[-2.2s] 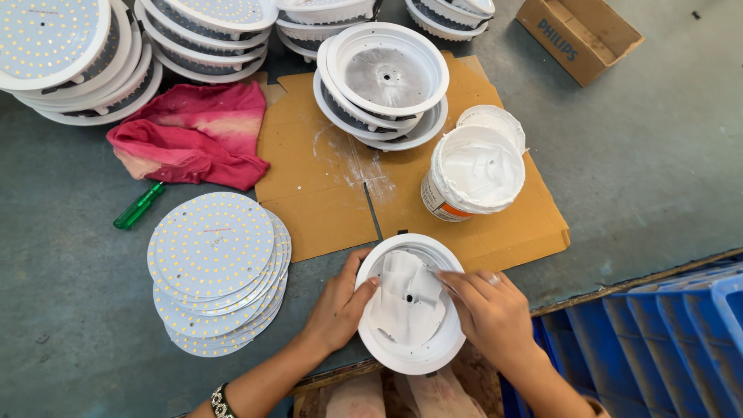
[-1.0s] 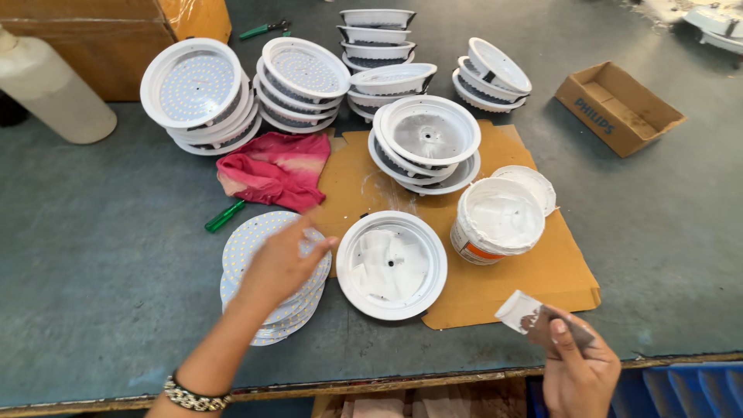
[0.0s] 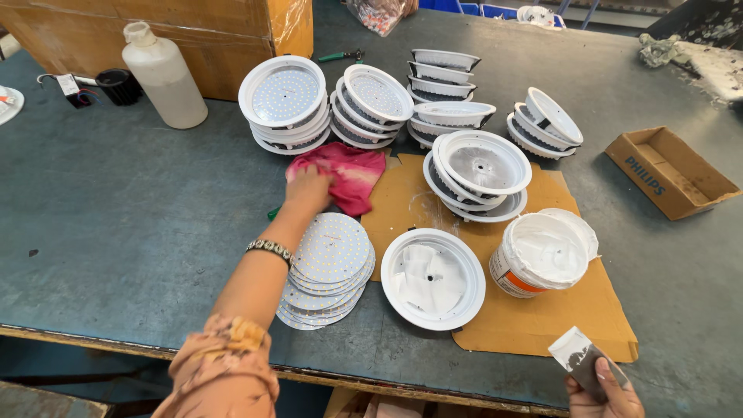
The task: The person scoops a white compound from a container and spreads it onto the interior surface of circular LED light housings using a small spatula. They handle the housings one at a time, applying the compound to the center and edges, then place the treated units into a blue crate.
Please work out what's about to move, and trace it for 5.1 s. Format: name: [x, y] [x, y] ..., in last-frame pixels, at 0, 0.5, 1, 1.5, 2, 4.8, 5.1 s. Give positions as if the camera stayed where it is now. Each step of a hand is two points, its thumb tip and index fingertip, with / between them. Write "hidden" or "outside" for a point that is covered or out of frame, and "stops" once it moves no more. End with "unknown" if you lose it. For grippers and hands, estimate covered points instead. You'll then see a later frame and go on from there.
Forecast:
small metal spatula: [586, 362] [566, 362] [543, 364] [538, 362] [521, 348] hidden hidden
pink cloth rag: [341, 174] [324, 46] [350, 183] stops
left hand: [331, 185]/[335, 167] [272, 19]/[284, 15] [337, 171]/[334, 152] [383, 243]/[393, 230] [415, 389]/[432, 382] [386, 139]/[380, 137] [373, 136]/[365, 137]
right hand: [603, 363]/[599, 344] [588, 373]/[587, 363] [565, 370]/[550, 354] [560, 374]/[551, 360] [546, 366]/[535, 354] unknown

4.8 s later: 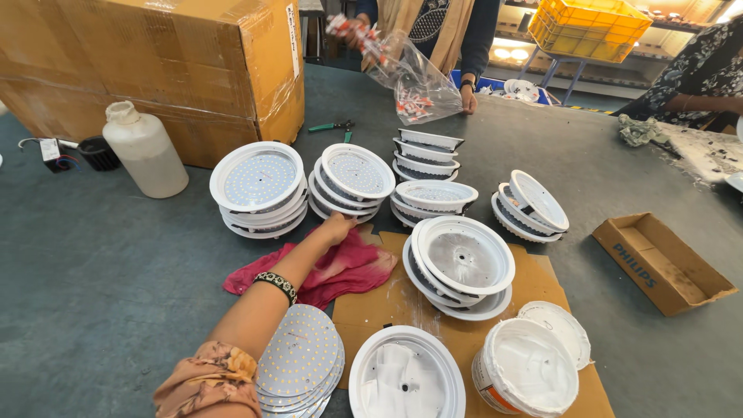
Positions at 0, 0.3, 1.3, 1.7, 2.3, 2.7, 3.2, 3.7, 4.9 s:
left hand: [371, 210]/[366, 206] [358, 206]/[351, 205] [197, 395]/[183, 379] [201, 380]/[195, 369] [205, 372]/[200, 359] [200, 369]/[194, 354] [203, 367]/[205, 353] [202, 371]/[207, 354] unknown

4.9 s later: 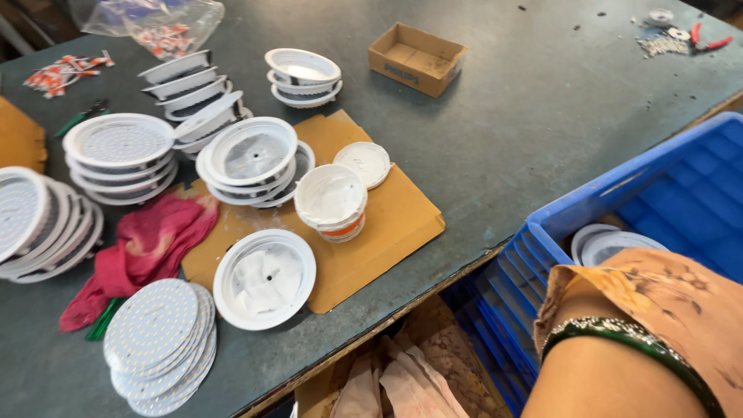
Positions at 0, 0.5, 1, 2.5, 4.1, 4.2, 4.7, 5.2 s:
small metal spatula: hidden hidden [373, 257] [408, 237] [400, 157] [399, 158] [372, 177] [379, 192]
round LED circuit board: [151, 324] [151, 324] [151, 324] [178, 315] [205, 246] [198, 250] [185, 256] [186, 256]
right hand: [345, 374]/[322, 371] [285, 307]/[274, 298] [389, 242]/[381, 239] [421, 224]/[413, 218] [410, 155]/[406, 147] [408, 153]/[404, 148] [370, 180]/[366, 176] [381, 185]/[376, 187]

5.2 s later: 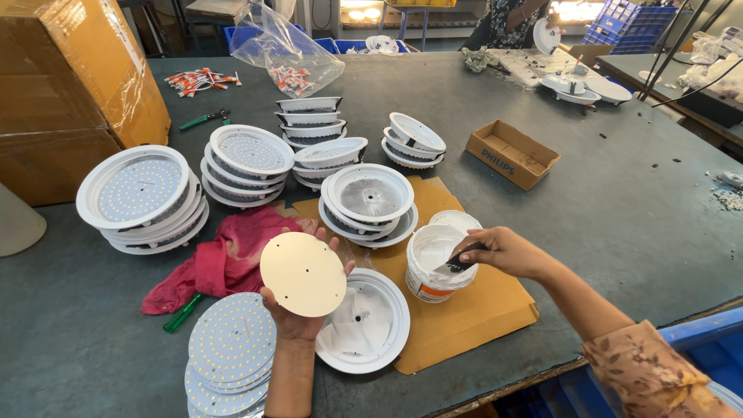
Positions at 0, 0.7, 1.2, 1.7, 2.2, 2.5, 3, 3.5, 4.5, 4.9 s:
small metal spatula: [457, 262] [452, 235] [380, 284] [375, 284] [389, 301] [391, 253] [379, 252] [379, 269] [385, 301] [417, 317]
round LED circuit board: [303, 274] [364, 283] [356, 278] [357, 280] [346, 275] [374, 288] [377, 288] [379, 286] [362, 286] [325, 276]
left hand: [264, 292]/[292, 229] [319, 286]/[354, 240] [331, 298]/[335, 236] [347, 308]/[327, 237] [340, 299]/[316, 241] [355, 315]/[351, 236] [362, 319]/[358, 237] [371, 315]/[354, 240] [309, 268]/[366, 243] [276, 270]/[330, 236]
right hand: [462, 256]/[454, 257] [453, 239]/[443, 234] [406, 286]/[389, 273] [407, 290]/[388, 278] [421, 303]/[406, 292] [412, 257]/[400, 246] [399, 258]/[388, 246] [400, 281]/[388, 267] [408, 317]/[394, 312] [439, 323]/[432, 321]

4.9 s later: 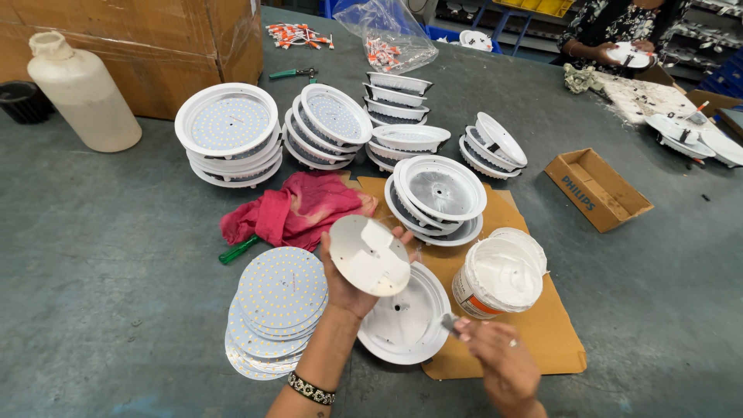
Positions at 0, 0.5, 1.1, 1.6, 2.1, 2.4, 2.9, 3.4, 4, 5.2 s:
small metal spatula: [452, 325] [442, 283] [448, 291] [435, 292] [455, 280] [443, 290] [434, 294] [437, 314] [417, 348] [430, 289]
round LED circuit board: [369, 255] [414, 289] [414, 294] [415, 295] [418, 299] [416, 299] [406, 288] [403, 283] [396, 277] [426, 294]
left hand: [326, 236]/[384, 218] [393, 301]/[416, 231] [399, 316]/[416, 237] [403, 316]/[412, 238] [401, 318]/[422, 242] [401, 320]/[420, 243] [382, 291]/[408, 233] [377, 281]/[401, 230] [363, 269]/[391, 226] [414, 318]/[421, 237]
right hand: [473, 338]/[468, 334] [458, 297]/[452, 279] [464, 303]/[459, 289] [449, 315]/[446, 298] [469, 290]/[464, 278] [462, 304]/[456, 288] [461, 317]/[447, 296] [461, 331]/[452, 314] [451, 365]/[435, 348] [449, 309]/[443, 291]

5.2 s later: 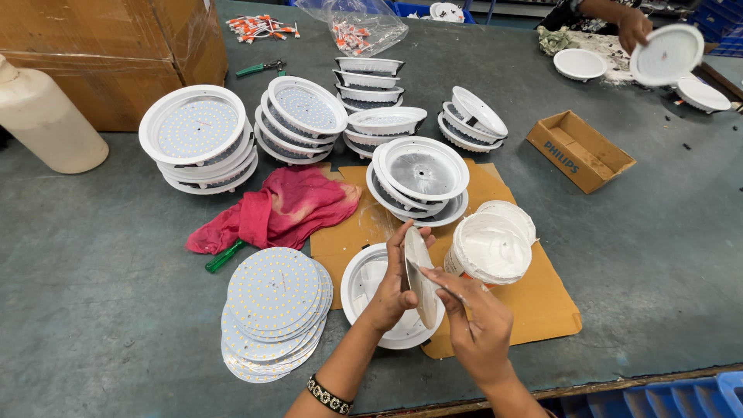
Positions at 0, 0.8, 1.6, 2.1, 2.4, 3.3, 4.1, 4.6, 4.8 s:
small metal spatula: [421, 272] [441, 325] [438, 296] [456, 267] [414, 271] [443, 257] [413, 294] [418, 332] [451, 324]
round LED circuit board: [419, 276] [407, 272] [409, 275] [422, 287] [412, 278] [422, 282] [418, 275] [399, 266] [403, 268]
left hand: [409, 303]/[409, 221] [382, 290]/[396, 216] [380, 290]/[402, 217] [395, 314]/[426, 228] [390, 307]/[420, 223] [404, 312]/[429, 228] [389, 291]/[421, 224] [369, 275]/[397, 216] [425, 307]/[404, 219]
right hand: [442, 289]/[434, 272] [466, 338]/[458, 323] [455, 314]/[448, 297] [465, 275]/[465, 257] [425, 301]/[423, 278] [449, 268]/[447, 250] [430, 320]/[428, 302] [443, 355]/[438, 337] [476, 348]/[473, 330]

